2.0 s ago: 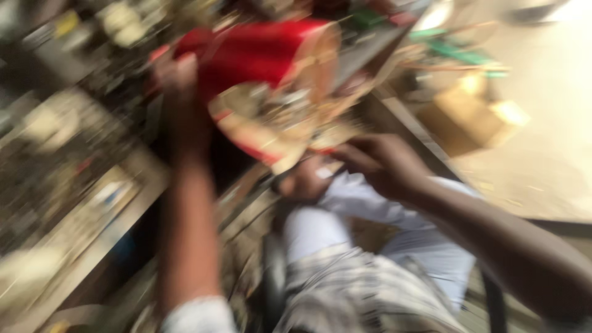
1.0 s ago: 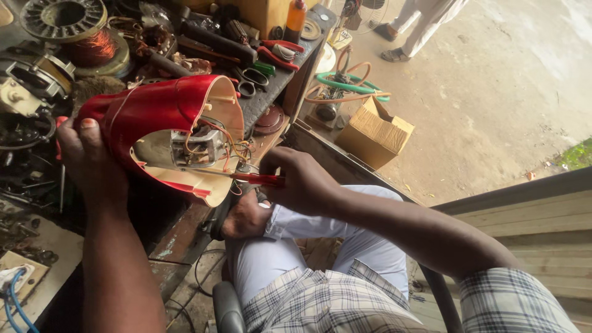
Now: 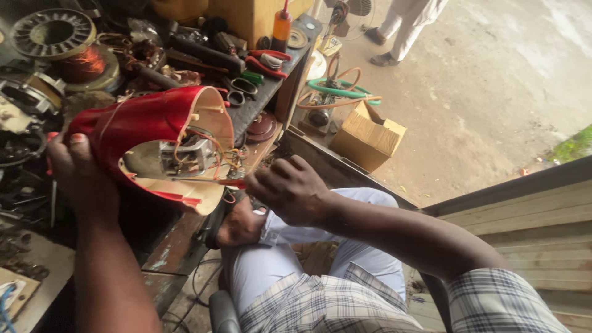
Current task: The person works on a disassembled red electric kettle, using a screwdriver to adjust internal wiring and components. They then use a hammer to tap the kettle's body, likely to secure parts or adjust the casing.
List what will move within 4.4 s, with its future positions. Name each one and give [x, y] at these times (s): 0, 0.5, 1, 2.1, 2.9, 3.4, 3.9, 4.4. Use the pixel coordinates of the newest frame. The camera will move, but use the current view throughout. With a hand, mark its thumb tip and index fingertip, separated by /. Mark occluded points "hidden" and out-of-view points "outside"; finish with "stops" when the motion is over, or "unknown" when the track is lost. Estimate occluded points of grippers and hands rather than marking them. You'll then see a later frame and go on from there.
red appliance housing with motor and wiring: [155, 145] [156, 145] [156, 146] [163, 144] [158, 151] [160, 149] [184, 134] [180, 126]
red-handled screwdriver: [227, 182] [225, 184] [225, 184] [226, 185] [222, 189] [234, 189] [282, 144] [246, 129]
left hand: [74, 129]/[76, 123] [76, 134]/[66, 124] [74, 128]/[74, 121] [67, 129]/[54, 116] [64, 137]/[47, 124] [65, 130]/[54, 117] [165, 81]/[161, 82] [195, 80]/[186, 88]
right hand: [256, 196]/[250, 181] [246, 195]/[249, 182] [253, 196]/[252, 181] [250, 195]/[254, 179] [248, 198]/[253, 189] [260, 198]/[262, 188] [301, 155]/[301, 145] [265, 140]/[264, 127]

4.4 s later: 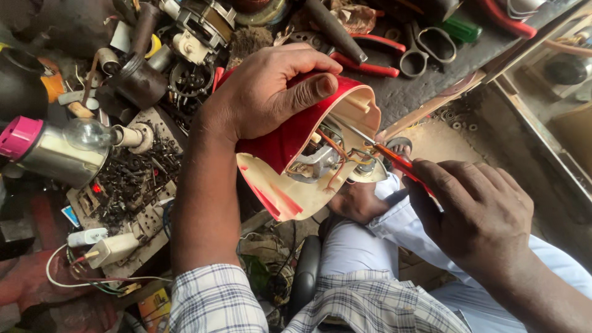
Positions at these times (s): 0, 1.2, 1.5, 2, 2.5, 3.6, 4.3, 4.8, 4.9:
red-handled screwdriver: [388, 154] [382, 155] [389, 153] [383, 146] [380, 148] [387, 154] [394, 150] [378, 144] [377, 145]
left hand: [331, 91]/[332, 70] [336, 98]/[335, 72] [332, 101]/[334, 73] [334, 102]/[334, 77] [331, 100]/[334, 76] [332, 98]/[333, 77] [333, 107]/[337, 91] [331, 90]/[330, 71] [331, 88]/[330, 69]
right hand: [410, 179]/[416, 165] [411, 187]/[415, 159] [419, 171]/[421, 174] [411, 169]/[418, 151] [410, 173]/[417, 153] [405, 184]/[425, 162] [404, 166]/[421, 159] [405, 173]/[420, 155] [403, 169]/[419, 144]

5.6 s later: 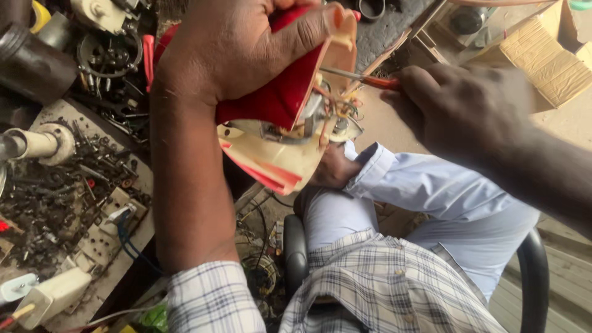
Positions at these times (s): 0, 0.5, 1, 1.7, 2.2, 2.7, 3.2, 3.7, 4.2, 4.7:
red appliance housing with motor and wiring: [273, 97] [272, 89] [281, 96] [241, 135] [223, 150] [222, 145] [213, 145] [218, 148] [219, 150] [213, 120]
red-handled screwdriver: [372, 81] [410, 104] [445, 172] [425, 188] [420, 192] [401, 163] [324, 135] [315, 142] [324, 170] [365, 178]
left hand: [325, 25]/[297, 23] [336, 21]/[302, 5] [320, 6]/outside [211, 85]/[217, 84] [165, 178]/[167, 151] [177, 165]/[171, 141] [165, 194]/[163, 165] [170, 205]/[160, 173] [157, 215]/[139, 196] [199, 198]/[171, 181]
right hand: [379, 96]/[405, 89] [433, 125]/[434, 121] [459, 193]/[446, 192] [436, 211]/[427, 203] [429, 216]/[424, 208] [380, 198]/[377, 169] [305, 181]/[309, 155] [300, 181]/[311, 161] [307, 207]/[315, 188] [380, 199]/[381, 179]

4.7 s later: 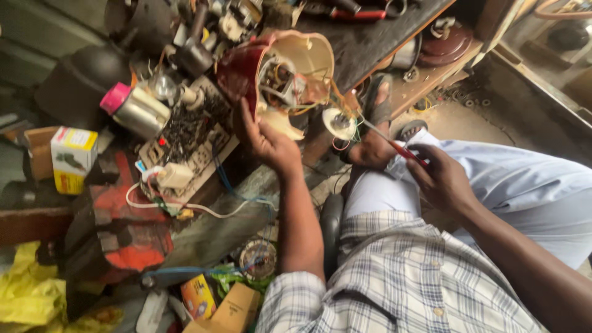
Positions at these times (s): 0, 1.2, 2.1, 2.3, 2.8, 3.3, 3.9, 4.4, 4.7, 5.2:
red appliance housing with motor and wiring: [276, 79] [293, 90] [286, 99] [285, 104] [282, 111] [279, 109] [283, 110] [283, 110] [283, 109] [288, 104]
red-handled screwdriver: [396, 146] [400, 163] [414, 148] [390, 117] [350, 100] [343, 105] [344, 101] [346, 102] [345, 98] [350, 92]
left hand: [257, 119]/[243, 100] [253, 47]/[261, 47] [254, 42]/[265, 45] [254, 43]/[262, 44] [251, 42]/[260, 42] [253, 42]/[260, 41] [253, 43]/[260, 41] [253, 42]/[260, 41] [254, 42]/[261, 40] [255, 46]/[265, 42]
right hand: [408, 164]/[413, 149] [433, 179]/[431, 166] [444, 175]/[449, 156] [416, 148]/[418, 117] [384, 125]/[373, 103] [375, 128]/[366, 107] [375, 123]/[366, 101] [379, 125]/[370, 102] [381, 120]/[368, 98] [388, 109]/[366, 89]

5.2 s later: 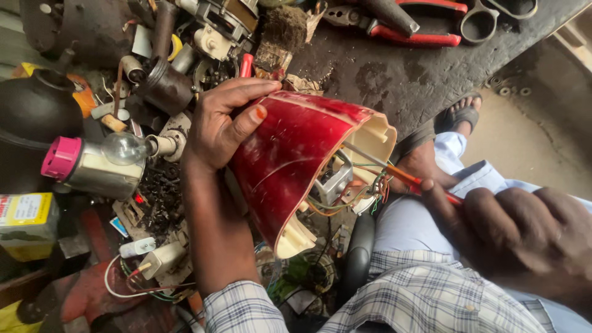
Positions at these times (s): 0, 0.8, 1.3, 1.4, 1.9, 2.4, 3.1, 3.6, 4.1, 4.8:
red-handled screwdriver: [402, 175] [407, 166] [415, 165] [416, 163] [423, 156] [416, 154] [428, 155] [431, 157] [405, 161] [416, 156]
left hand: [261, 113]/[272, 87] [266, 108]/[275, 84] [267, 108]/[277, 86] [266, 107]/[276, 85] [265, 114]/[276, 87] [265, 110]/[276, 85] [261, 111]/[274, 92] [260, 114]/[271, 106] [255, 112]/[270, 91] [250, 130]/[273, 102]
right hand: [462, 212]/[432, 184] [467, 198]/[449, 175] [441, 197]/[445, 169] [452, 204]/[467, 177] [446, 182]/[445, 175] [443, 195]/[457, 170] [456, 187]/[470, 172] [442, 184]/[453, 163] [437, 202]/[442, 183] [431, 184]/[437, 164]

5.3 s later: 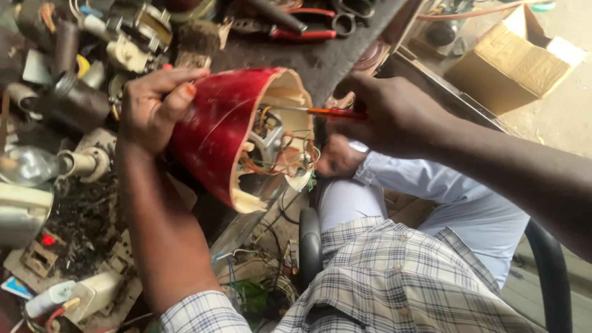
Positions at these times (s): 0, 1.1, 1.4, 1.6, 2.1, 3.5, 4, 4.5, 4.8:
red appliance housing with motor and wiring: [242, 132] [241, 125] [241, 123] [243, 127] [248, 119] [276, 97] [273, 98] [258, 122] [259, 118]
red-handled screwdriver: [319, 111] [311, 112] [320, 113] [338, 118] [382, 113] outside stops
right hand: [339, 120]/[344, 94] [352, 112]/[375, 102] [342, 119]/[348, 108] [364, 126]/[373, 120] [398, 127]/[395, 130] [325, 40]/[330, 34] [323, 34]/[320, 27] [318, 43]/[318, 20] outside

